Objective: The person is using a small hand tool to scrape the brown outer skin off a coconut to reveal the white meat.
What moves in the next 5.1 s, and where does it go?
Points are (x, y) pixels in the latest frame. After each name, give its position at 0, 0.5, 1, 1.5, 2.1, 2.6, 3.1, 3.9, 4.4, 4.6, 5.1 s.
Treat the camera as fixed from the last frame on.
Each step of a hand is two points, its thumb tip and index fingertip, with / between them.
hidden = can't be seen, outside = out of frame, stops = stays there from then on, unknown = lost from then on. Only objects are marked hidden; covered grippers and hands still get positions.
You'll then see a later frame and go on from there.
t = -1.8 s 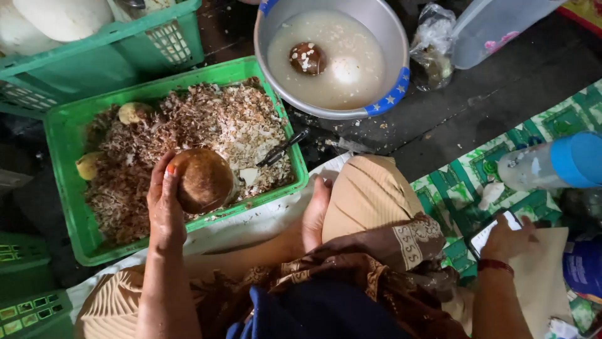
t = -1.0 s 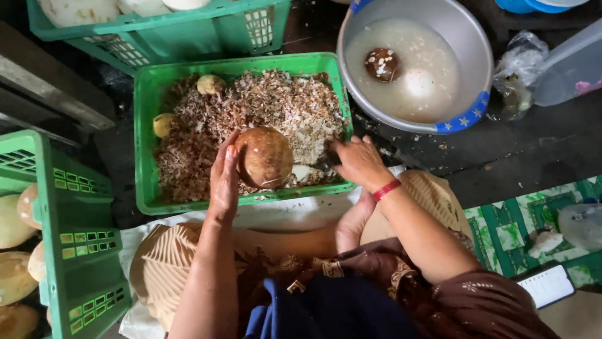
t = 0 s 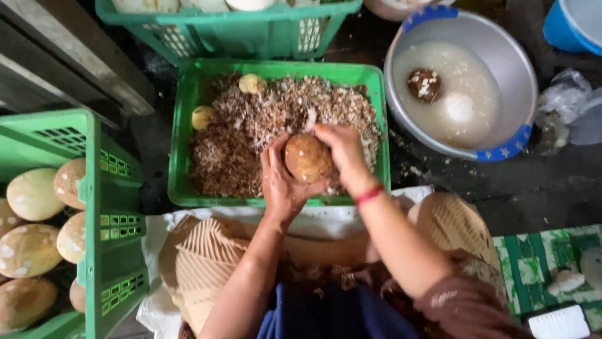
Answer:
black-handled peeler: (315, 126) (297, 126) (276, 165) (313, 128) (273, 171) (309, 127) (315, 124) (314, 120) (279, 153) (319, 115) (314, 125)
left hand: (331, 186)/(286, 135) (325, 175)/(286, 138) (316, 171)/(292, 132) (331, 186)/(293, 137) (308, 166)/(287, 139) (326, 182)/(292, 127) (327, 183)/(291, 132) (321, 187)/(297, 137) (314, 165)/(288, 124) (325, 182)/(297, 129) (328, 186)/(293, 131)
right hand: (311, 130)/(312, 129) (312, 140)/(310, 148) (292, 170)/(287, 160) (312, 128)/(310, 129) (288, 176)/(283, 158) (311, 142)/(312, 148) (314, 131)/(312, 136) (313, 126)/(314, 134) (295, 163)/(297, 161) (319, 120)/(311, 119) (310, 138)/(312, 138)

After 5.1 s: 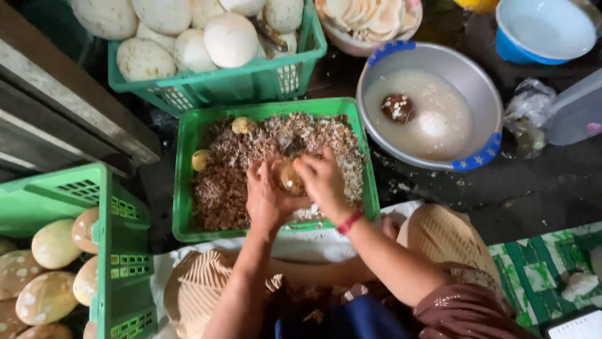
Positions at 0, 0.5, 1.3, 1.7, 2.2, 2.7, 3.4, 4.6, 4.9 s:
black-handled peeler: (294, 151) (278, 159) (298, 161) (300, 143) (301, 141) (282, 162) (301, 142) (300, 133) (289, 154)
left hand: (315, 204)/(278, 158) (297, 191)/(278, 159) (312, 200)/(285, 151) (313, 200)/(287, 152) (311, 201)/(294, 154) (306, 197)/(288, 154) (318, 204)/(287, 153) (311, 197)/(295, 149) (306, 196)/(285, 157)
right hand: (293, 162)/(296, 162) (290, 170)/(292, 177) (302, 172)/(300, 180) (299, 149)/(298, 148) (295, 149)/(292, 147) (292, 176)/(294, 179) (302, 148)/(302, 159) (298, 137)/(297, 141) (299, 165)/(301, 175)

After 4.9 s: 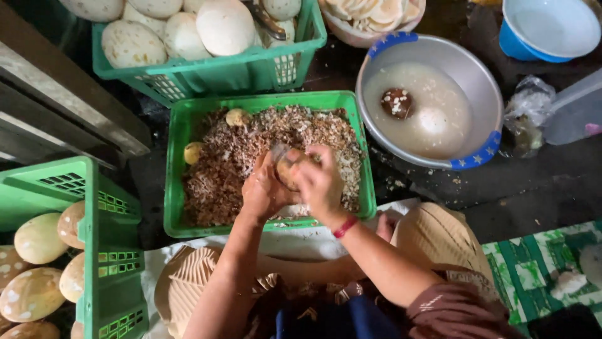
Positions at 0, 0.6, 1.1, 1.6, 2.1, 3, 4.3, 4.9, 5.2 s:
black-handled peeler: (285, 153) (303, 137) (289, 140) (307, 138) (268, 176) (285, 153) (300, 137) (306, 136) (301, 134)
left hand: (301, 196)/(281, 156) (309, 198)/(295, 147) (304, 193)/(290, 148) (305, 201)/(284, 142) (298, 194)/(285, 148) (307, 196)/(287, 150) (310, 201)/(289, 145) (313, 201)/(288, 147) (309, 196)/(287, 146)
right hand: (295, 165)/(297, 175) (296, 140)/(297, 146) (293, 155)/(295, 156) (307, 150)/(308, 152) (283, 181)/(276, 169) (295, 165)/(296, 170) (296, 141)/(292, 143) (304, 140)/(304, 142) (297, 142)/(290, 143)

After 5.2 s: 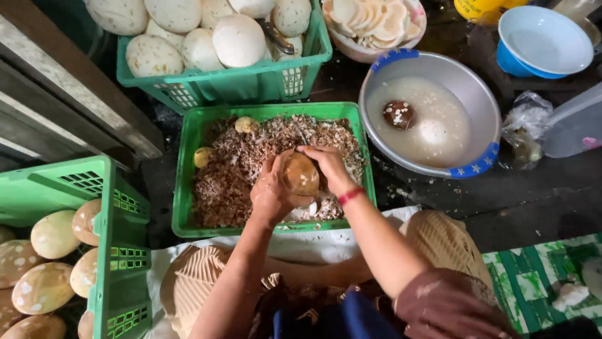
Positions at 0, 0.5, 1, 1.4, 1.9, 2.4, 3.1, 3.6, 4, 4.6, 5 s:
black-handled peeler: (305, 141) (298, 141) (302, 143) (307, 149) (302, 138) (307, 146) (288, 153) (306, 148) (295, 155) (301, 144) (290, 142)
right hand: (301, 148)/(294, 150) (300, 147)/(294, 147) (298, 150)/(300, 152) (300, 153)/(297, 156) (297, 144)/(296, 150) (301, 158)/(298, 157) (296, 165)/(296, 169) (299, 149)/(296, 152) (296, 170)/(295, 171) (293, 150)/(297, 155) (291, 153)/(293, 152)

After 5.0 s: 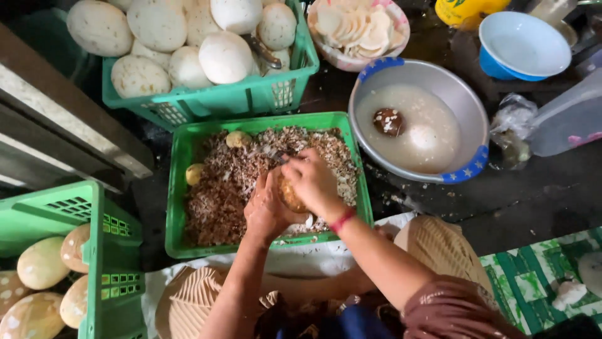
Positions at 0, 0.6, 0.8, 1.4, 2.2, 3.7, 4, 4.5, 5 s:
black-handled peeler: (280, 156) (297, 188) (302, 158) (309, 153) (287, 159) (296, 153) (279, 186) (281, 167) (303, 160)
left hand: (310, 216)/(287, 168) (305, 218)/(284, 167) (307, 215)/(283, 167) (311, 212)/(278, 160) (307, 215)/(288, 167) (312, 210)/(286, 167) (298, 208)/(283, 163) (302, 210)/(281, 168) (300, 218)/(286, 175)
right hand: (281, 168)/(284, 166) (299, 196)/(296, 199) (297, 163)/(293, 164) (304, 158)/(304, 165) (289, 175)/(290, 179) (284, 156)/(286, 159) (291, 195)/(291, 197) (289, 175)/(288, 176) (296, 158)/(291, 162)

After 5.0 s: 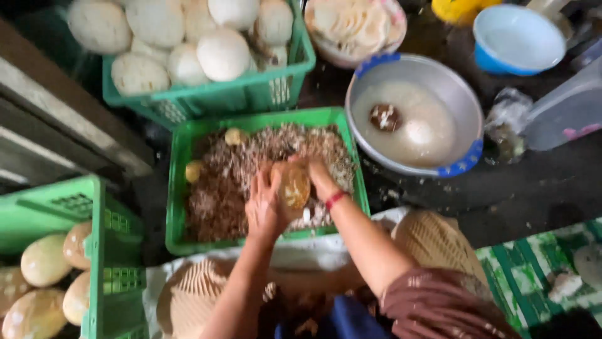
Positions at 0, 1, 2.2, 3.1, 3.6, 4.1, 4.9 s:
black-handled peeler: (299, 156) (279, 160) (288, 153) (302, 146) (287, 156) (285, 150) (314, 157)
left hand: (296, 213)/(282, 171) (303, 208)/(282, 170) (306, 210)/(281, 163) (307, 209)/(288, 164) (307, 207)/(286, 164) (305, 207)/(282, 162) (311, 210)/(274, 154)
right hand: (292, 154)/(288, 158) (284, 173)/(286, 173) (286, 156)/(285, 158) (297, 156)/(290, 157) (283, 166)/(286, 165) (280, 160)/(283, 158) (309, 162)/(309, 160)

